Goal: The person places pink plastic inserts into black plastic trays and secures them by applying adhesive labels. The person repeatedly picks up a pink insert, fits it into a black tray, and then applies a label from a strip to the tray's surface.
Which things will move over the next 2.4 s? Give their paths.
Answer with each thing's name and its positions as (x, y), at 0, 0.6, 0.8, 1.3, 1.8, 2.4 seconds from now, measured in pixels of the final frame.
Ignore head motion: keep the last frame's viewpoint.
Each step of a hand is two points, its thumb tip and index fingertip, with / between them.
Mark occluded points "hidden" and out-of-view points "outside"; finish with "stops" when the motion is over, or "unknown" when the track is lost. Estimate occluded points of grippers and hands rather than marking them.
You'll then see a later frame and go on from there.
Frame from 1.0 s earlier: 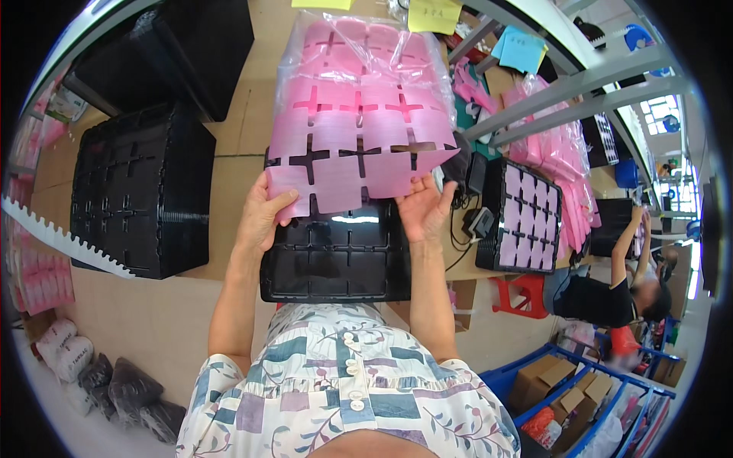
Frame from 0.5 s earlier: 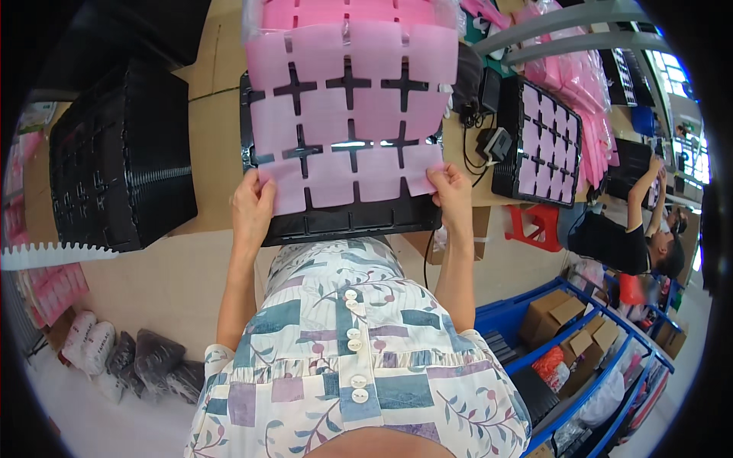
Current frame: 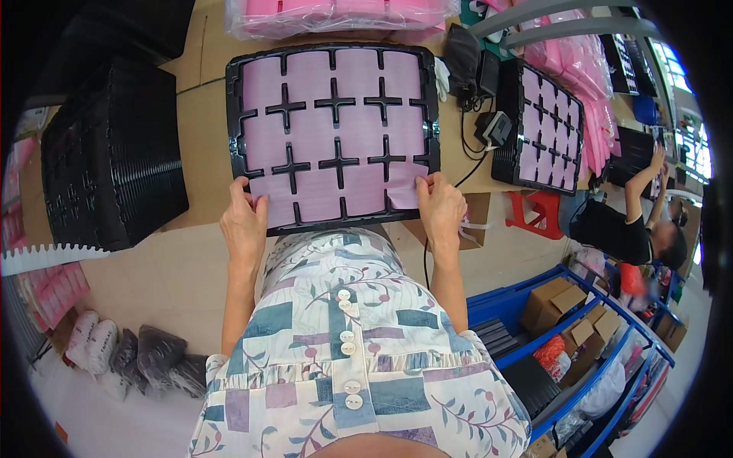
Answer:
left hand: (260, 197)/(246, 181) (262, 199)/(246, 181) (264, 197)/(246, 180) (263, 199)/(246, 180) (264, 205)/(253, 186) (292, 165)/(281, 135)
right hand: (420, 180)/(428, 185) (423, 176)/(433, 182) (423, 177)/(434, 183) (422, 175)/(434, 184) (426, 179)/(439, 185) (400, 152)/(414, 120)

